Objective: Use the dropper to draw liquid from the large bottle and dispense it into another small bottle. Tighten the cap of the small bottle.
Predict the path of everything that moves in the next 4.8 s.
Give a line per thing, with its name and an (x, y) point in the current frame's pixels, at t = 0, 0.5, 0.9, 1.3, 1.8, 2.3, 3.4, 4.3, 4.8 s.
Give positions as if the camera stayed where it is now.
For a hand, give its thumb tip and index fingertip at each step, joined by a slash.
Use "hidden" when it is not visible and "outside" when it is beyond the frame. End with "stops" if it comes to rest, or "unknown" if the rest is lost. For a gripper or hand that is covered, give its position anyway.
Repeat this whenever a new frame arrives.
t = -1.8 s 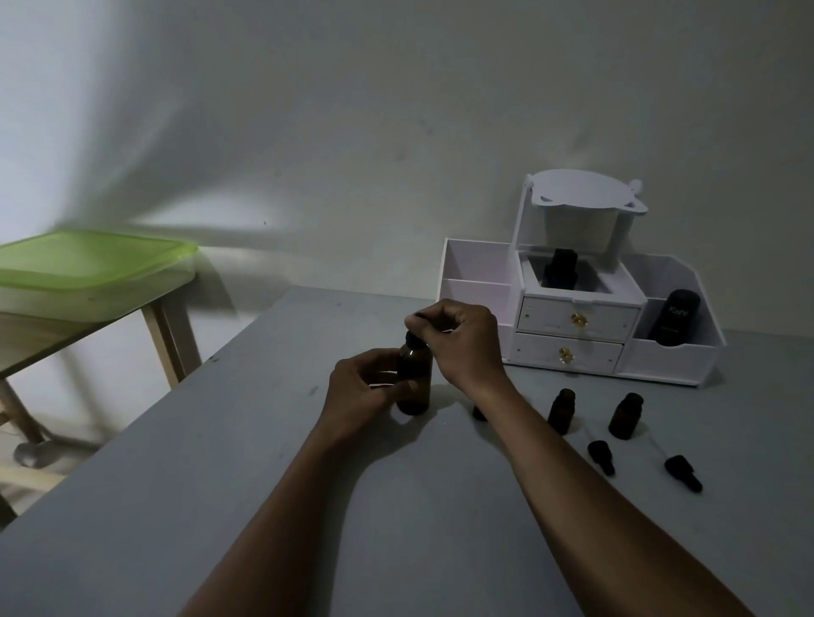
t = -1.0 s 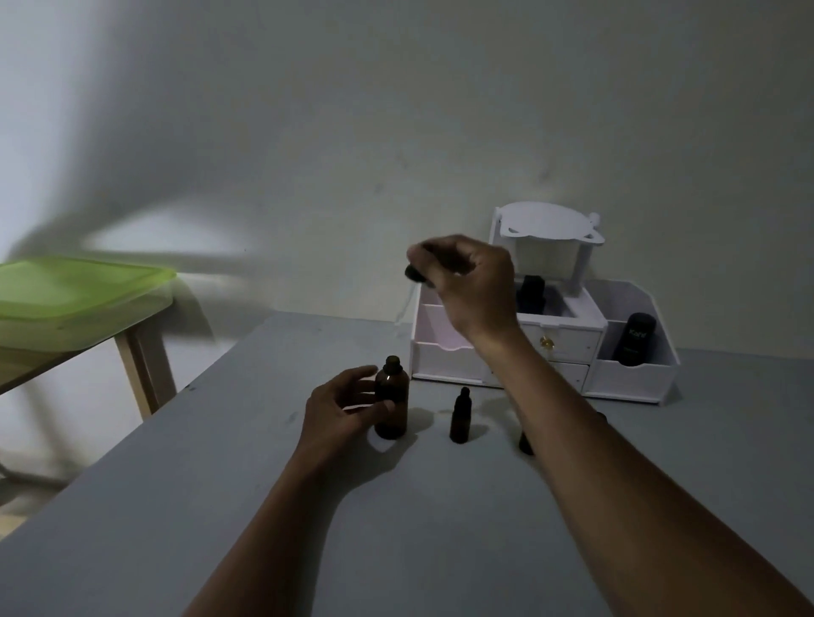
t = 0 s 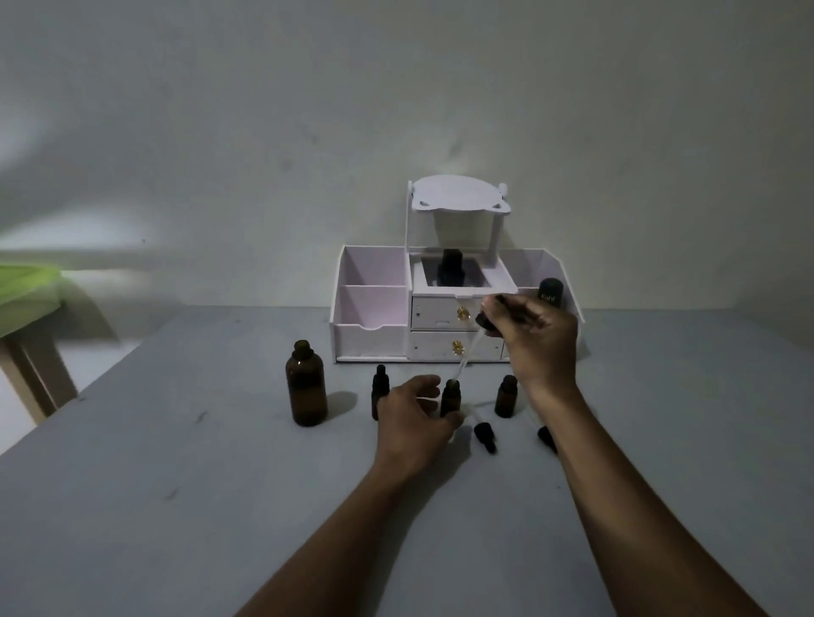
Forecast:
large glass dropper with black cap: (487, 321) (483, 331) (479, 333) (479, 335) (495, 292) (384, 258) (305, 349) stops
small black dropper cap: (485, 434) (485, 434) (485, 434) (485, 434) (485, 434) (485, 434) (485, 434) (488, 449) (472, 348)
left hand: (462, 412)/(437, 372) (457, 411)/(450, 385) (458, 411)/(450, 385) (456, 409)/(449, 385) (447, 386)/(434, 354) (299, 383)/(275, 350) (307, 398)/(298, 368) (450, 410)/(443, 367) (460, 412)/(448, 377)
right hand: (487, 300)/(492, 292) (481, 308)/(486, 299) (476, 312)/(479, 307) (476, 310)/(480, 304) (498, 268)/(503, 264) (387, 236)/(389, 231) (294, 331)/(298, 317) (492, 452)/(465, 445) (474, 347)/(474, 327)

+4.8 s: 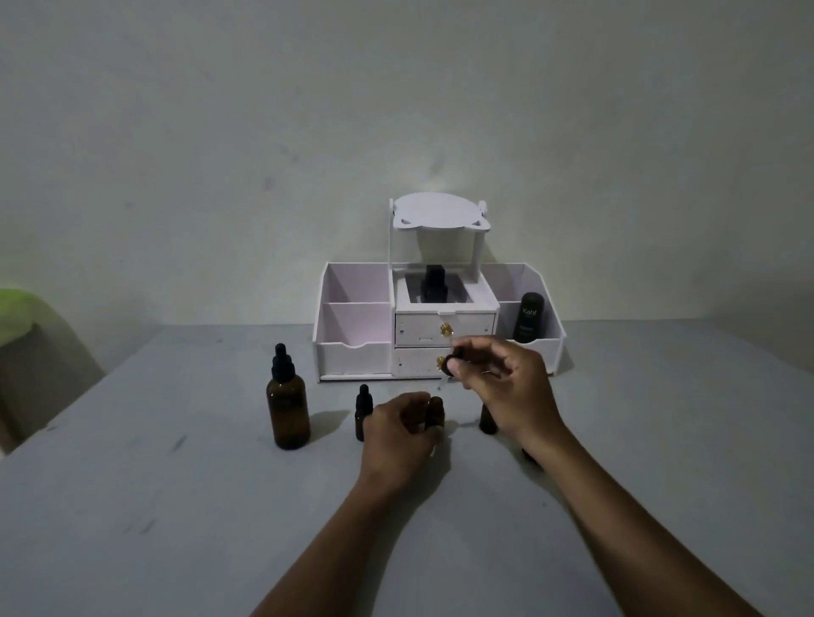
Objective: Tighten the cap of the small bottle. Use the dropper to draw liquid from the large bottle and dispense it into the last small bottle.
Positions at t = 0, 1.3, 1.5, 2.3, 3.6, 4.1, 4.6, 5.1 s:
large glass dropper with black cap: (282, 365) (282, 365) (282, 365) (282, 365) (289, 365) (288, 370) (283, 322) (430, 271)
small black dropper cap: (452, 364) (436, 397) (433, 400) (432, 402) (432, 395) stops
left hand: (442, 429)/(430, 393) (438, 423)/(439, 399) (441, 421)/(442, 398) (434, 423)/(436, 398) (287, 407)/(272, 367) (292, 421)/(285, 388) (288, 425)/(279, 393) (341, 378)/(334, 380)
right hand: (454, 364)/(454, 343) (427, 397)/(434, 378) (436, 398)/(434, 370) (436, 400)/(434, 377) (282, 342)/(296, 319) (273, 350)/(275, 350) (266, 301)/(271, 304) (425, 248)/(425, 242)

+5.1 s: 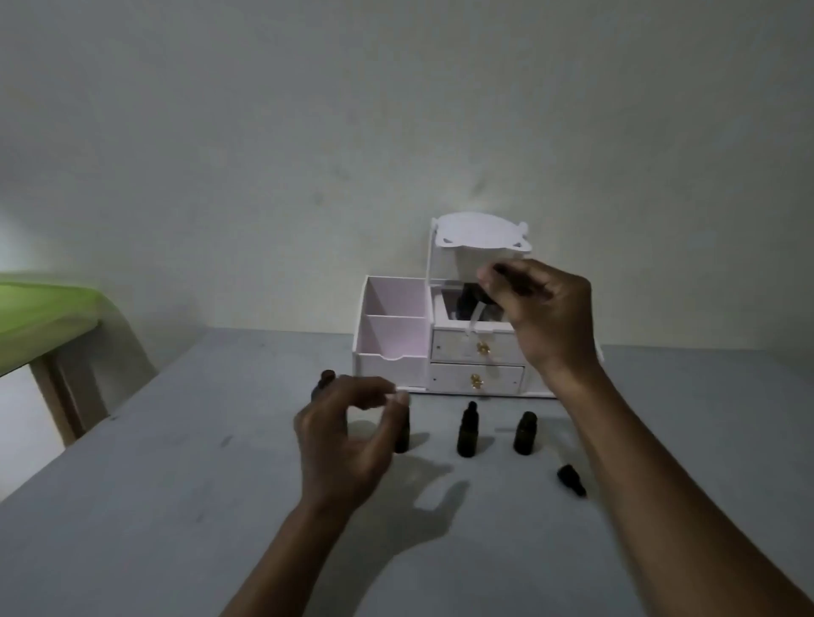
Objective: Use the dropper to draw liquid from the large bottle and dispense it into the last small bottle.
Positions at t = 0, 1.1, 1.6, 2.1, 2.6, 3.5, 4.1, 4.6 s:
large glass dropper with black cap: (487, 293) (567, 370) (563, 378) (597, 357) (449, 303) (342, 344) (340, 378) (338, 349)
left hand: (400, 390)/(392, 392) (542, 440)/(536, 412) (540, 443)/(534, 414) (548, 438)/(525, 398) (314, 378)/(296, 351) (336, 430)/(336, 394) (338, 428)/(333, 393) (333, 434)/(332, 398)
right hand: (486, 272)/(485, 266) (570, 351)/(573, 348) (566, 356)/(566, 356) (602, 339)/(607, 333) (449, 286)/(456, 278) (334, 328)/(338, 318) (329, 359)/(331, 361) (326, 333)/(331, 330)

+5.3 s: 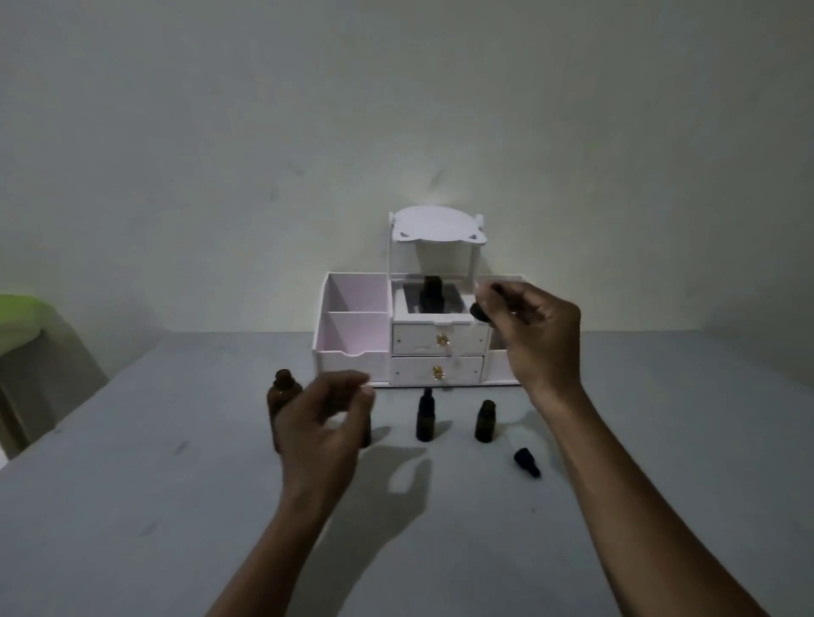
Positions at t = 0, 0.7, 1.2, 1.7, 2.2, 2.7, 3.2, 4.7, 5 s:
large glass dropper with black cap: (482, 310) (527, 351) (523, 361) (535, 347) (423, 299) (331, 315) (297, 350) (302, 322) (293, 357)
left hand: (366, 389)/(366, 377) (509, 424)/(487, 390) (500, 427)/(495, 400) (509, 428)/(487, 386) (295, 364)/(279, 337) (294, 415)/(294, 388) stops
right hand: (483, 289)/(482, 288) (527, 330)/(529, 328) (522, 339)/(524, 340) (537, 327)/(539, 324) (426, 281)/(428, 278) (331, 298)/(335, 294) (292, 337)/(296, 330) (299, 304)/(307, 289) (286, 343)/(290, 336)

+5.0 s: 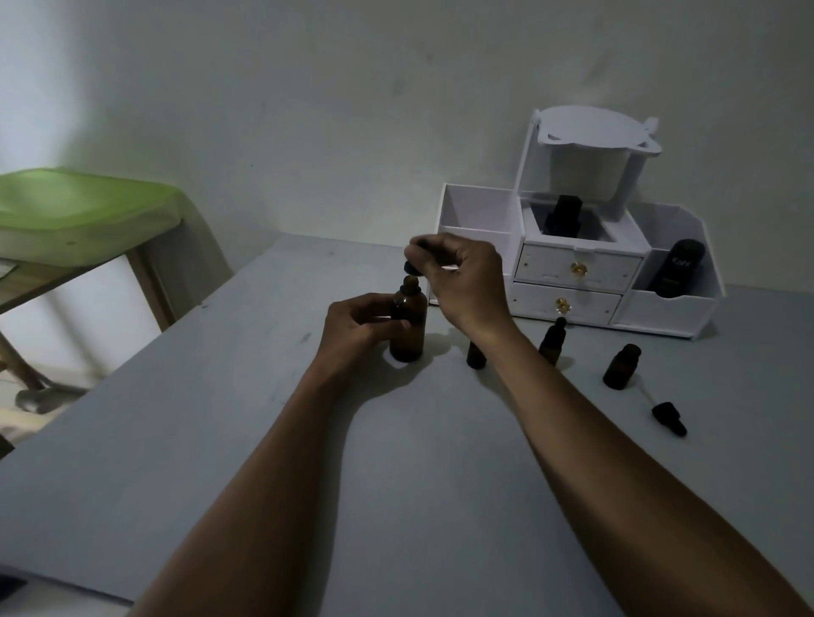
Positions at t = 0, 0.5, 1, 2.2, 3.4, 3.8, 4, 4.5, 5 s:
large glass dropper with black cap: (415, 265) (410, 285) (407, 285) (725, 274) (665, 301) (649, 313) (652, 313) (709, 266) (505, 200)
left hand: (408, 324)/(413, 300) (407, 322)/(410, 298) (403, 327)/(410, 304) (654, 378)/(619, 331) (638, 376)/(632, 348) (640, 374)/(629, 346) (640, 375)/(630, 346) (638, 359)/(615, 322) (398, 300)/(376, 265)
right hand: (411, 248)/(412, 242) (406, 262)/(406, 267) (402, 259)/(402, 262) (754, 242)/(768, 239) (691, 275)/(689, 273) (673, 285)/(670, 295) (676, 284)/(675, 285) (743, 236)/(748, 231) (521, 170)/(527, 166)

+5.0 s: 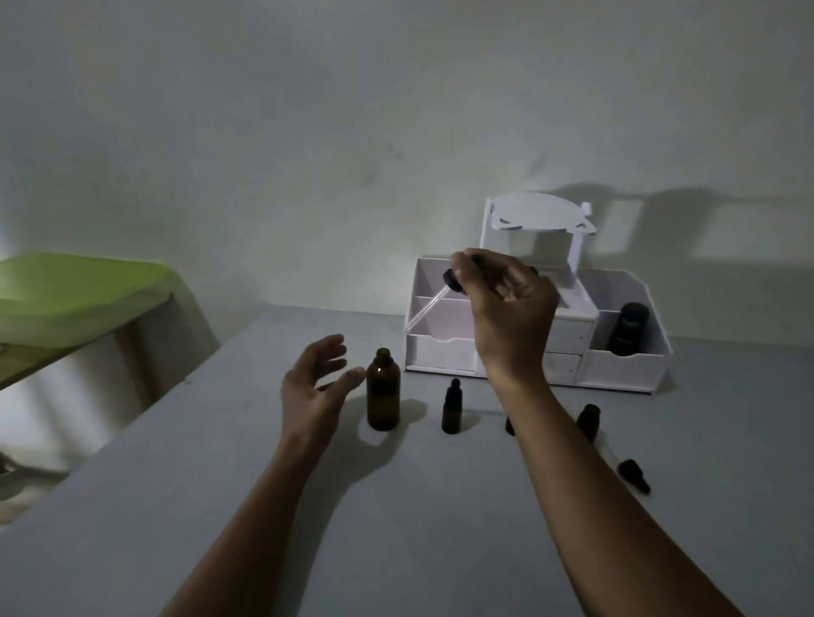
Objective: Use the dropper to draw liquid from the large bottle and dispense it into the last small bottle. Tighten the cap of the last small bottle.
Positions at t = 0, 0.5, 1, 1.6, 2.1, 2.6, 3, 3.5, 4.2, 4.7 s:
large glass dropper with black cap: (455, 279) (411, 294) (381, 352) (366, 348) stops
small black dropper cap: (632, 473) (632, 473) (632, 473) (632, 473) (632, 473) (638, 384) (625, 379) (601, 390) (588, 402) (589, 401)
left hand: (363, 371)/(344, 339) (375, 400)/(378, 366) (377, 398)/(377, 370) (364, 376)/(359, 357) (584, 443)/(556, 397) (592, 433)/(564, 390) (590, 433)/(577, 400) (586, 428)/(583, 402) (583, 427)/(593, 413) (585, 427)/(593, 410)
right hand: (459, 260)/(463, 256) (405, 278)/(412, 276) (367, 336)/(371, 331) (494, 337)/(497, 319) (601, 456)/(616, 429) (618, 390)/(633, 379) (610, 388)/(621, 367) (594, 398)/(590, 368) (570, 405)/(579, 386) (573, 402)/(584, 380)

